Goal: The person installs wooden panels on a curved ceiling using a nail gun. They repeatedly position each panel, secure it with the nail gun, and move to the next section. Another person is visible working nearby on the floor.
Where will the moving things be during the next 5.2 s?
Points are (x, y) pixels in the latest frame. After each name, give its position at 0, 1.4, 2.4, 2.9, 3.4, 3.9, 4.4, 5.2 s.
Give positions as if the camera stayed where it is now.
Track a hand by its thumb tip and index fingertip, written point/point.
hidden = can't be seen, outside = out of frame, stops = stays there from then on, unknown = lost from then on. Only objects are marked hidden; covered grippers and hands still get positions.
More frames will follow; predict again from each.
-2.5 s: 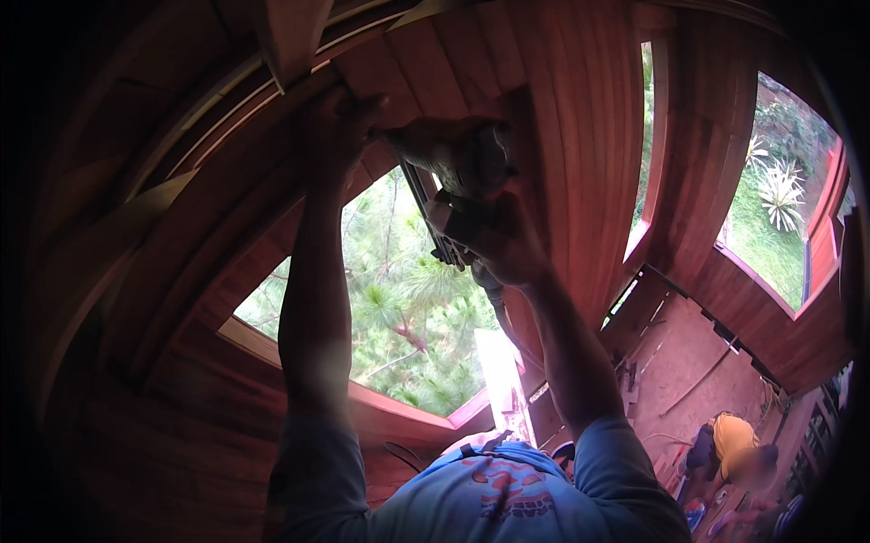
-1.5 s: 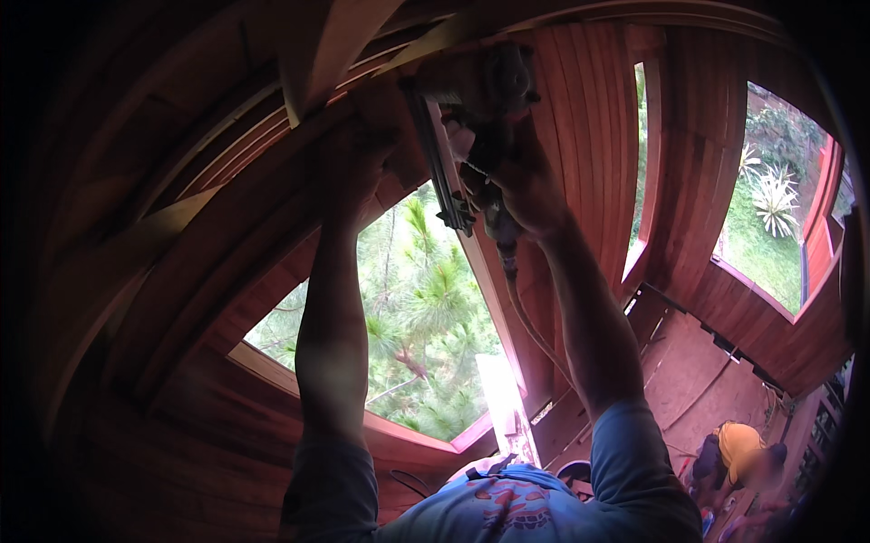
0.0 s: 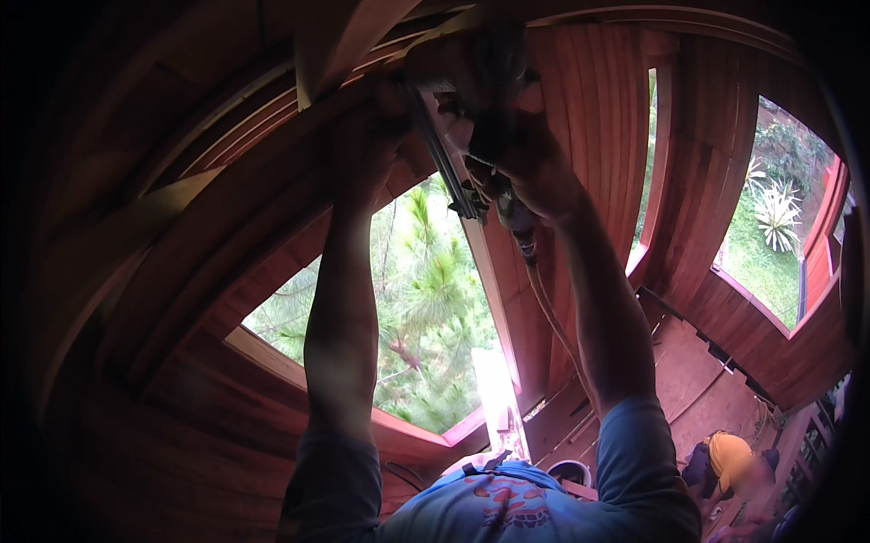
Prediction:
pneumatic nail gun: (472, 95) (549, 381) (532, 452) (525, 458) (527, 459) (528, 462) (533, 463) (525, 487)
left hand: (408, 124)/(404, 115) (398, 107)/(381, 103) (415, 170)/(439, 122) (435, 159)/(454, 117) (373, 187)/(376, 154) (388, 179)/(382, 172) (357, 176)/(344, 164) (473, 377)/(471, 371)
right hand: (461, 128)/(456, 146) (539, 398)/(540, 401) (531, 474)/(530, 477) (523, 479)/(525, 480) (525, 482)/(530, 481) (531, 485)/(536, 487) (525, 483)/(530, 483) (519, 502)/(529, 499)

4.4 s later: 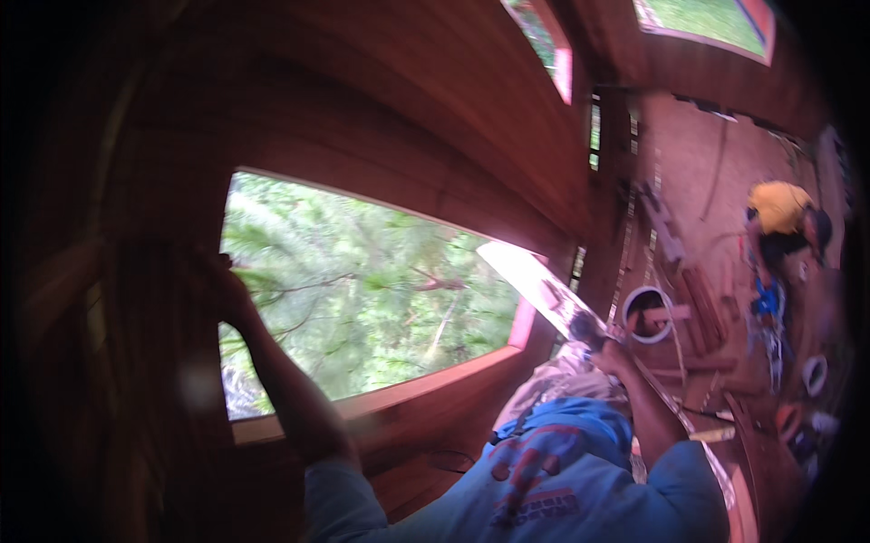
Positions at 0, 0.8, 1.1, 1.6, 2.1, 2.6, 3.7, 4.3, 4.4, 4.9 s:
pneumatic nail gun: (587, 330) (594, 359) (598, 387) (597, 386) (600, 379) (612, 367) (612, 324) (591, 306) stops
short reddish wooden panel: (551, 293) (551, 293) (551, 293) (551, 293) (536, 291) (538, 357) (276, 273) (133, 291) (133, 280) (140, 271)
left hand: (201, 251)/(191, 249) (469, 292)/(465, 287) (522, 329)/(516, 330) (542, 311)/(530, 305) (545, 305)/(526, 308) (541, 383)/(533, 376) (320, 284)/(309, 276) (149, 298)/(146, 292) (148, 292)/(141, 285) (154, 279)/(144, 274)
right hand: (590, 356)/(597, 350) (596, 380)/(606, 368) (600, 400)/(615, 382) (592, 403)/(613, 378) (594, 390)/(621, 367) (614, 380)/(629, 359) (619, 345)/(626, 346) (603, 325)/(606, 323) stops

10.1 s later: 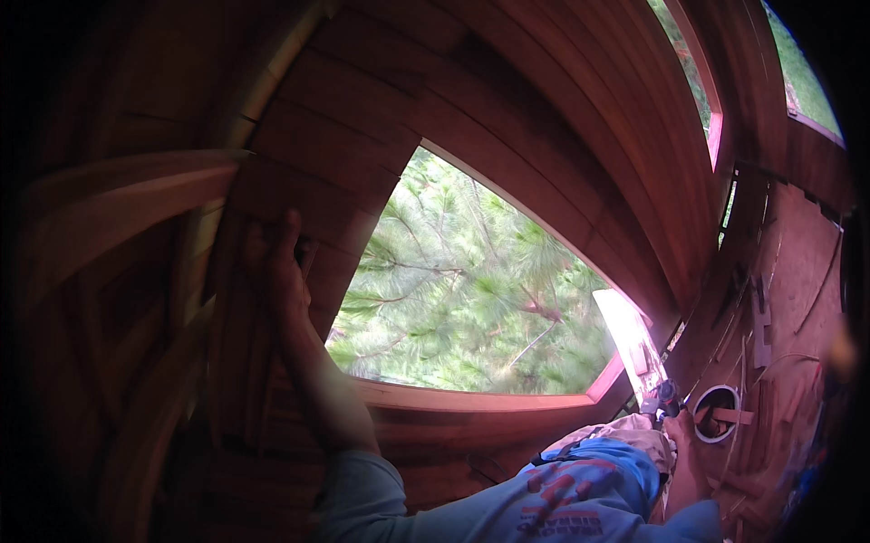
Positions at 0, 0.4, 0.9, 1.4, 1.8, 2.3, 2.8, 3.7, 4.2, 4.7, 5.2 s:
pneumatic nail gun: (666, 399) (667, 398) (667, 395) (666, 396) (649, 356) (529, 268) (404, 220) (397, 219) (406, 219) (408, 215) (399, 234)
short reddish wooden panel: (298, 204) (300, 207) (301, 206) (301, 203) (306, 191) (301, 187) (310, 180) (319, 182) stops
left hand: (294, 213)/(277, 202) (297, 215)/(279, 205) (298, 215)/(283, 206) (297, 215)/(280, 204) (306, 204)/(283, 198) (311, 196)/(300, 187) (313, 191)/(306, 181) (321, 194)/(315, 186) stops
right hand: (668, 420)/(676, 414) (667, 420)/(675, 417) (668, 420)/(675, 414) (667, 419)/(674, 415) (647, 383)/(648, 375) (516, 323)/(538, 310) (401, 282)/(425, 269) (400, 274)/(420, 268) (408, 266)/(423, 263) (405, 271)/(431, 272) (396, 293)/(427, 290)

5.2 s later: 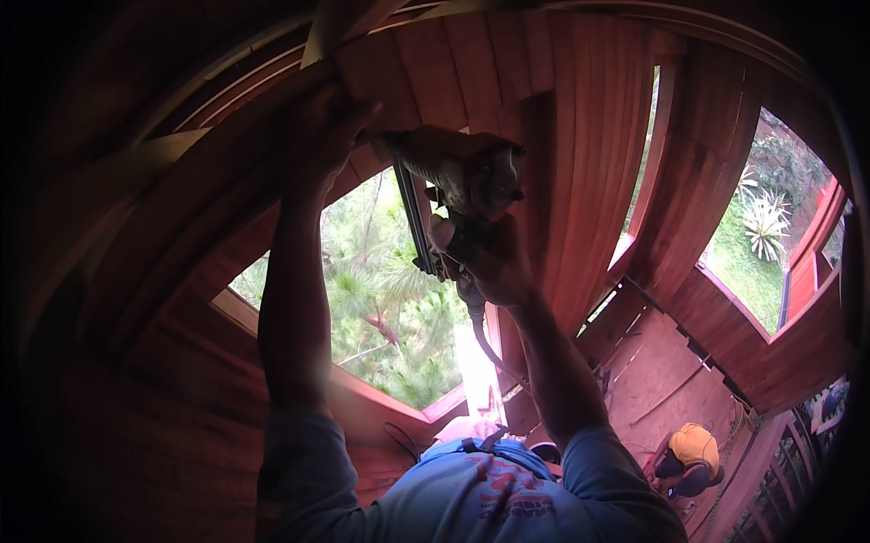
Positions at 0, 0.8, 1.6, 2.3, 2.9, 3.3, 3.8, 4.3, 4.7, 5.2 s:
pneumatic nail gun: (459, 183) (476, 185) (466, 80) (452, 85) (446, 77) (498, 235) (539, 415) (541, 435) (518, 436) (515, 450)
left hand: (378, 103)/(367, 95) (377, 100)/(365, 96) (377, 103)/(368, 90) (377, 106)/(374, 90) (374, 103)/(371, 97) (375, 98)/(365, 104) (410, 158)/(389, 115) (420, 206)/(406, 183) (378, 150)/(378, 134) (495, 290)/(496, 289)
right hand: (435, 228)/(441, 241) (448, 227)/(449, 223) (444, 117)/(443, 120) (428, 133)/(435, 147) (419, 130)/(417, 140) (482, 274)/(491, 275) (533, 435)/(534, 434) (535, 461)/(537, 467) (513, 459)/(518, 462) (502, 470)/(507, 479)

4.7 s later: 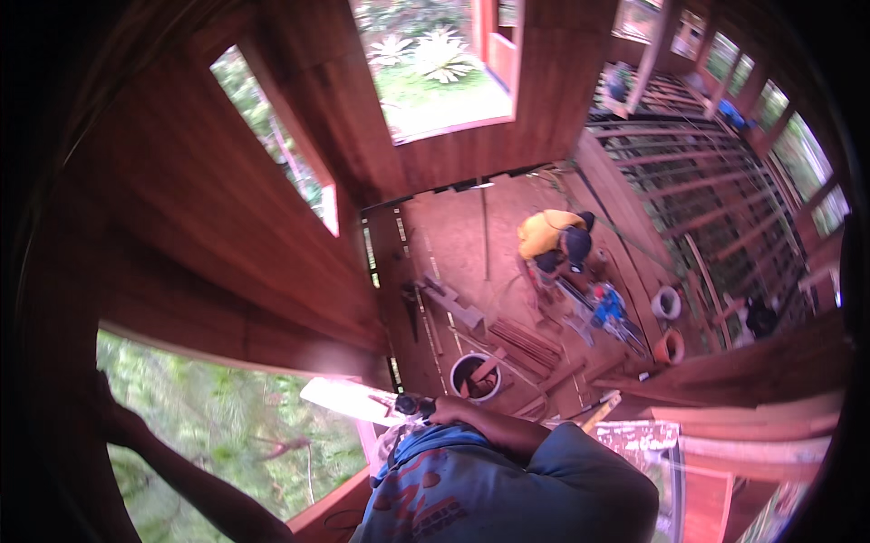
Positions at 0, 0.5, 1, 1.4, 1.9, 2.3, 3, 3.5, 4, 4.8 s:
pneumatic nail gun: (412, 406) (426, 413) (451, 458) (455, 462) (452, 450) (456, 447) (473, 426) (469, 394) (436, 390) (412, 388)
short reddish wooden panel: hidden (377, 400) (377, 400) (377, 400) (373, 413) (378, 406) (360, 402) (328, 414) (162, 537) hidden
left hand: (97, 382)/(88, 370) (255, 361)/(256, 358) (378, 436)/(376, 441) (386, 412)/(380, 418) (388, 414)/(373, 423) (387, 415)/(384, 416) (364, 414)/(375, 408) (327, 424)/(340, 415) outside/(158, 537) unknown
right hand: (431, 421)/(439, 415) (438, 433)/(453, 431) (456, 467)/(465, 441) (453, 479)/(469, 449) (440, 464)/(466, 436) (444, 461)/(470, 433) (478, 436)/(485, 414) (479, 410)/(484, 401) (430, 396)/(435, 384) (416, 399)/(418, 387)

